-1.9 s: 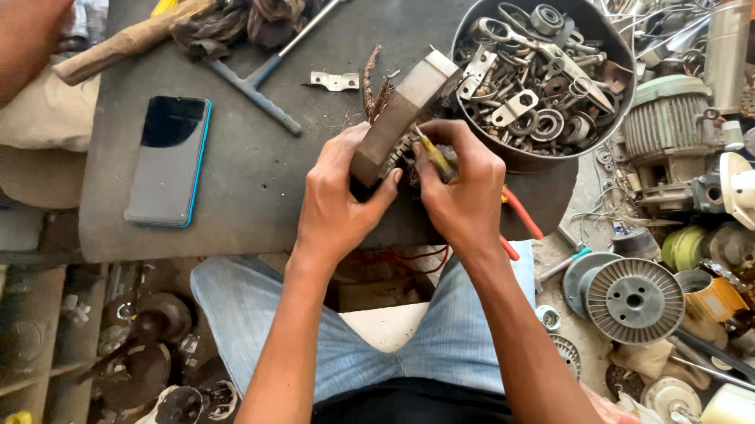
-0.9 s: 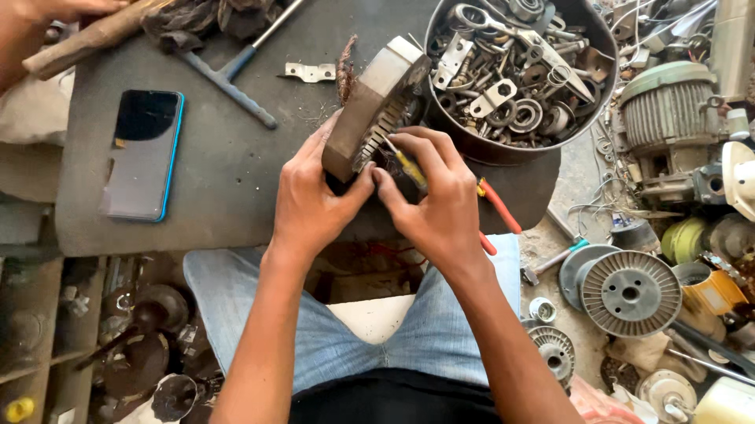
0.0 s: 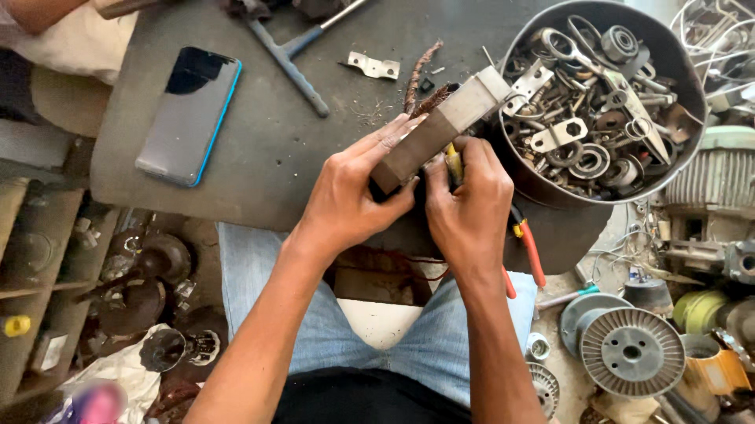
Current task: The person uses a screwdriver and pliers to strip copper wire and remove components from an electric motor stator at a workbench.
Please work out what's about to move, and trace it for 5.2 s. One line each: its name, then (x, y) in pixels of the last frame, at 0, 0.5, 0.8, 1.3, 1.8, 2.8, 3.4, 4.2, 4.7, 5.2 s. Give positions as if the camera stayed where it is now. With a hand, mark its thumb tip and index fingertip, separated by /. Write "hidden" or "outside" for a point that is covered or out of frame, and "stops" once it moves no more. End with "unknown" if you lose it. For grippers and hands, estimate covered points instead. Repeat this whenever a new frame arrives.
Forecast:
motor stator with copper wire: (439, 130) (438, 118) (437, 114) (438, 117) (442, 115) (429, 121) (431, 120) (447, 119) (446, 108) (457, 112)
small yellow screwdriver with red cap: (453, 160) (446, 151) (448, 158) (450, 169) (453, 180) (429, 202) (434, 206) (473, 178) (483, 140) (482, 154)
left hand: (408, 185)/(413, 117) (407, 178)/(408, 105) (400, 179)/(391, 69) (407, 181)/(406, 129) (413, 179)/(416, 132) (408, 137)/(414, 77) (409, 119)/(402, 58) (406, 124)/(408, 97) (401, 129)/(404, 89) (412, 135)/(419, 110)
right hand: (439, 152)/(450, 146) (438, 156)/(452, 148) (439, 139)/(445, 129) (447, 131)/(454, 126) (436, 163)/(452, 144) (436, 178)/(451, 154) (441, 176)/(458, 155) (449, 168)/(464, 151) (466, 134)/(478, 113) (467, 142)/(477, 117)

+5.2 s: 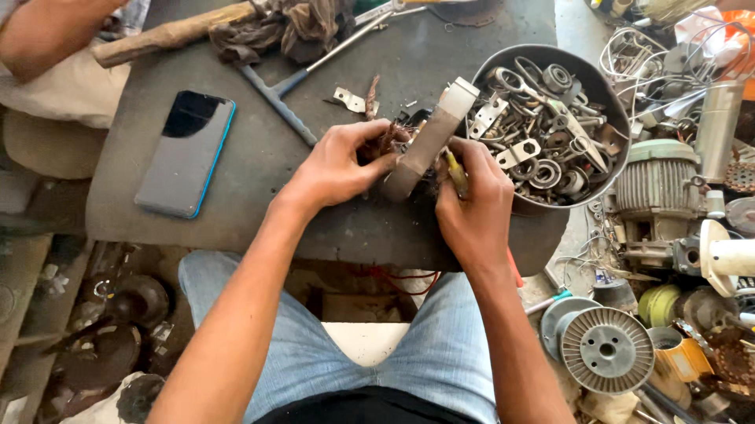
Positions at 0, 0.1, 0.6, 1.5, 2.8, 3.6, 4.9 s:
motor stator with copper wire: (432, 139) (426, 134) (436, 107) (412, 208) (409, 189) (410, 169) (384, 124)
small yellow screwdriver with red cap: (455, 172) (455, 174) (437, 180) hidden (400, 235) (496, 186) (478, 252)
left hand: (395, 160)/(400, 138) (393, 159)/(401, 132) (432, 145)/(400, 68) (368, 244)/(403, 189) (371, 190)/(385, 131) (391, 184)/(372, 132) (372, 157)/(374, 148)
right hand: (443, 163)/(450, 143) (438, 166)/(446, 145) (422, 173)/(433, 163) (379, 237)/(385, 222) (384, 225)/(391, 207) (475, 131)/(456, 164) (480, 223)/(477, 198)

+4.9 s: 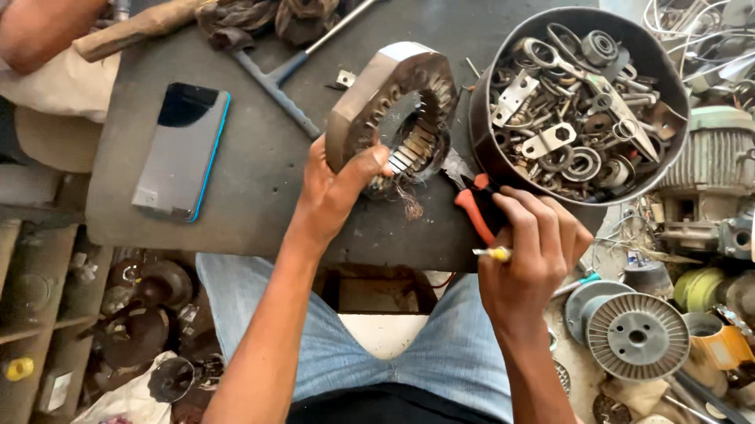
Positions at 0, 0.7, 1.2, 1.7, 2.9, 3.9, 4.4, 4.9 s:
motor stator with copper wire: (392, 115) (383, 112) (420, 131) (427, 141) (431, 142) (429, 135) (433, 150) (430, 145)
small yellow screwdriver with red cap: (499, 253) (413, 256) (467, 226) (436, 223) hidden (434, 233) (455, 268) (427, 288)
left hand: (380, 154)/(382, 142) (381, 143)/(383, 122) (406, 186)/(382, 125) (406, 193)/(388, 132) (408, 191)/(382, 139) (412, 181)/(400, 143) (414, 192)/(401, 163) (412, 190)/(386, 142)
right hand: (501, 221)/(498, 195) (414, 228)/(395, 206) (441, 236)/(471, 210) (415, 226)/(416, 201) (415, 270)/(404, 243) (439, 252)/(418, 212) (435, 272)/(423, 248) (419, 296)/(405, 280)

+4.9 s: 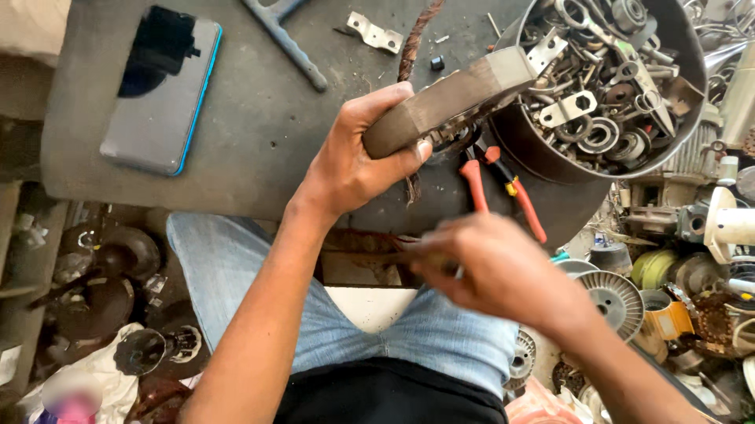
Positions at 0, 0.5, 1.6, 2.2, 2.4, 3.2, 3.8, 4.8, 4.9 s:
motor stator with copper wire: (451, 104) (448, 106) (443, 96) (442, 106) (444, 106) (447, 106) (445, 106) (411, 101) (409, 103)
small yellow screwdriver with red cap: (434, 259) (445, 223) (451, 191) (457, 193) (458, 193) (457, 194) (456, 195) (520, 123) (514, 165)
left hand: (424, 153)/(402, 96) (424, 153)/(400, 96) (414, 150)/(398, 82) (407, 160)/(399, 92) (407, 161)/(399, 93) (410, 163)/(401, 92) (408, 162)/(403, 90) (376, 147)/(368, 90) (376, 147)/(366, 88)
right hand: (425, 267)/(411, 249) (430, 207)/(426, 184) (429, 186)/(430, 162) (433, 181)/(433, 162) (434, 182)/(434, 163) (431, 185)/(431, 164) (432, 184)/(434, 163) (510, 190)/(516, 145) (501, 211)/(532, 181)

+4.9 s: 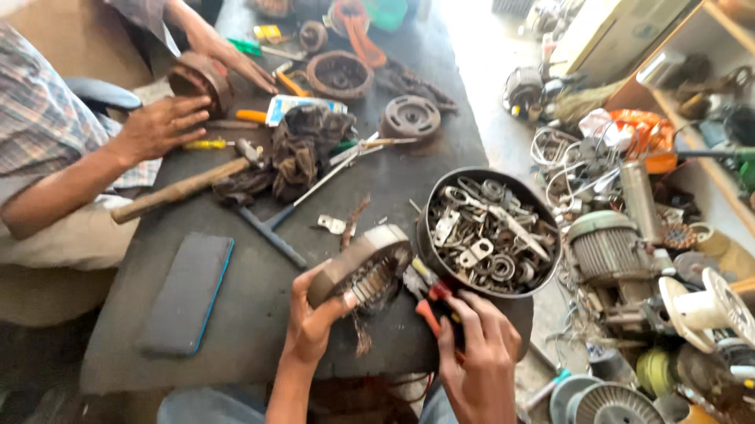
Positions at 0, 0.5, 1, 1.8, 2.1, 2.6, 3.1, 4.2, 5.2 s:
motor stator with copper wire: (362, 270) (363, 283) (361, 285) (372, 287) (375, 286) (372, 282) (366, 285) (379, 291) (369, 291)
red-handled pliers: (429, 311) (419, 333) (415, 387) (396, 385) (393, 378) (380, 377) (363, 388) (381, 395) (374, 398)
left hand: (344, 305)/(332, 266) (354, 318)/(341, 290) (340, 319)/(346, 279) (335, 302)/(353, 287) (335, 298)/(356, 278) (333, 296)/(353, 283) (331, 302)/(349, 286) (356, 323)/(356, 307) (344, 326)/(347, 289)
right hand: (445, 333)/(456, 306) (437, 341)/(445, 325) outside/(420, 386) outside/(392, 388) (409, 420)/(393, 381) outside/(375, 378) outside/(365, 386) outside/(367, 389) outside/(362, 390)

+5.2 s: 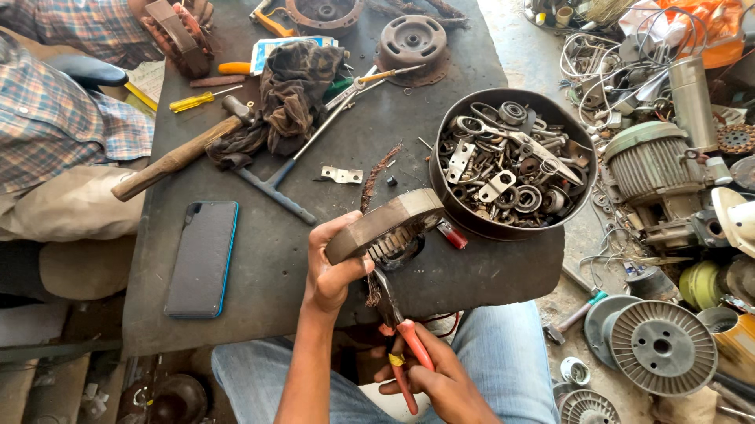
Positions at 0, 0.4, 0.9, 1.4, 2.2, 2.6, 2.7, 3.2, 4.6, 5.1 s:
motor stator with copper wire: (385, 228) (387, 228) (387, 228) (403, 225) (387, 219) (389, 227) (386, 229) (386, 227) (377, 224) (389, 225)
red-handled pliers: (400, 331) (399, 331) (404, 330) (437, 290) (401, 330) (391, 322) (393, 325) (411, 364) (396, 319) (396, 318)
left hand: (364, 266)/(362, 229) (365, 266)/(358, 218) (366, 267)/(363, 218) (377, 257)/(383, 242) (358, 251)/(369, 214) (358, 257)/(371, 237) (358, 257)/(372, 237) (362, 259)/(369, 245) (344, 254)/(356, 236) (356, 246)/(371, 232)
right hand: (414, 375)/(390, 324) (411, 375)/(388, 326) (423, 390)/(390, 339) (462, 316)/(429, 307) (421, 393)/(382, 332) (413, 355)/(404, 327) (414, 353)/(405, 327) (430, 422)/(401, 366) (420, 367)/(383, 324) (416, 356)/(408, 313)

